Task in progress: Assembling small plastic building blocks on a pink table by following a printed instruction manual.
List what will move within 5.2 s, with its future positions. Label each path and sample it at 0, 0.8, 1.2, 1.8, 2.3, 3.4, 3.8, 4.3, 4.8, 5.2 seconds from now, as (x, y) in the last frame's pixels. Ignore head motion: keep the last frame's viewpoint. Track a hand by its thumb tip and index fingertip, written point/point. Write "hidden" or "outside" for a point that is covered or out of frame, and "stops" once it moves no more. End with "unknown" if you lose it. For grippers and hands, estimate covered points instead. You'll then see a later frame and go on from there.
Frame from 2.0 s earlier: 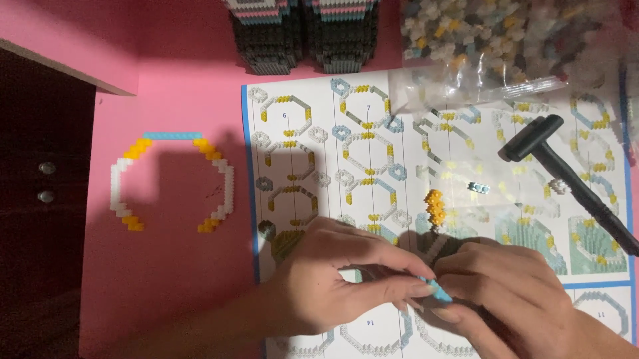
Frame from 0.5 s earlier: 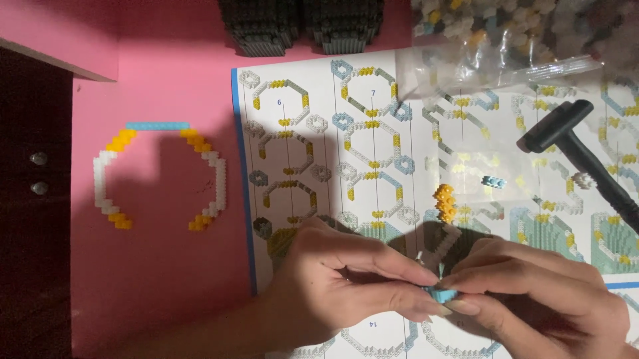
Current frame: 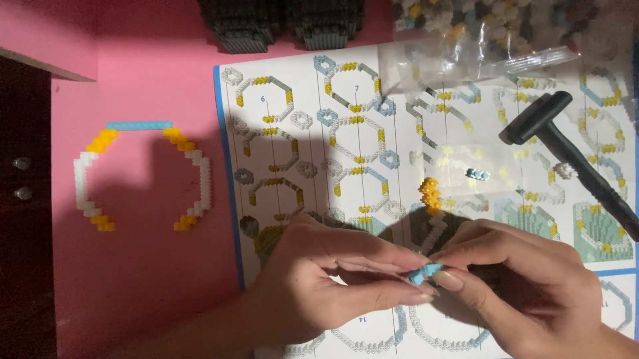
small light blue block assembly: (424, 273) (429, 277) (420, 273) (419, 276) (423, 273) (428, 287) (432, 284) (428, 282) stops
left hand: (424, 302)/(422, 267) (417, 298)/(426, 276) (411, 288)/(427, 263) (412, 288)/(422, 263) (415, 293)/(421, 271) (420, 310)/(416, 295) (421, 313)/(417, 296) (419, 308)/(414, 295) (421, 305)/(418, 295) (423, 305)/(419, 296)
right hand: (445, 275)/(441, 272) (448, 286)/(445, 281) (437, 280)/(433, 281) (437, 281)/(429, 277) (444, 276)/(439, 279) (446, 285)/(443, 289) (452, 277)/(447, 290) (448, 277)/(444, 289) (444, 278)/(441, 289) (441, 280)/(438, 289)

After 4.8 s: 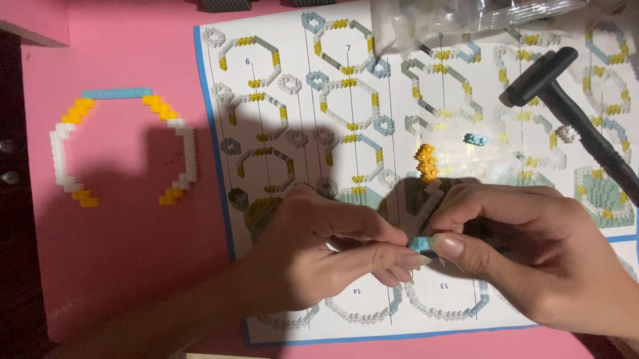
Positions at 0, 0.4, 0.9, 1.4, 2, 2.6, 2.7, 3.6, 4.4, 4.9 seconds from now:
small light blue block assembly: (420, 244) (419, 243) (417, 239) (425, 281) (420, 292) (412, 283) (411, 282) (410, 289) (413, 281) (415, 269)
left hand: (413, 266)/(410, 256) (415, 266)/(411, 256) (412, 259)/(409, 244) (407, 279)/(411, 261) (406, 287)/(408, 272) (382, 293)/(400, 264) (377, 298)/(401, 263) (383, 286)/(396, 271) (388, 286)/(401, 263) (393, 278)/(402, 257)
right hand: (438, 241)/(435, 253) (435, 243)/(432, 254) (432, 241)/(428, 242) (467, 292)/(438, 276) (453, 298)/(436, 284) (459, 317)/(420, 276) (451, 327)/(418, 278) (437, 293)/(433, 283) (420, 291)/(428, 272) (419, 278)/(425, 258)

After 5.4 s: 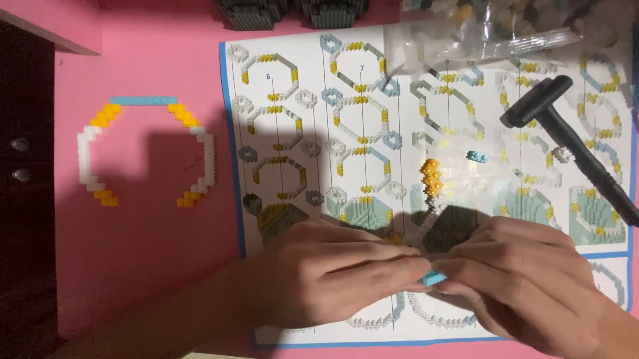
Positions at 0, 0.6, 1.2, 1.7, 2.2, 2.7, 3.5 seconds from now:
small light blue block assembly: (432, 278) (434, 268) (430, 262) (350, 131) (339, 124) (362, 142) (413, 237)
left hand: (417, 287)/(424, 270) (426, 279)/(425, 260) (434, 278)/(424, 256) (338, 157)/(356, 122) (326, 139)/(346, 125) (352, 152)/(367, 133) (404, 248)/(421, 230)
right hand: (436, 291)/(439, 264) (440, 280)/(448, 258) (447, 305)/(452, 257) outside outside (474, 245)/(466, 231) (473, 244)/(482, 236)

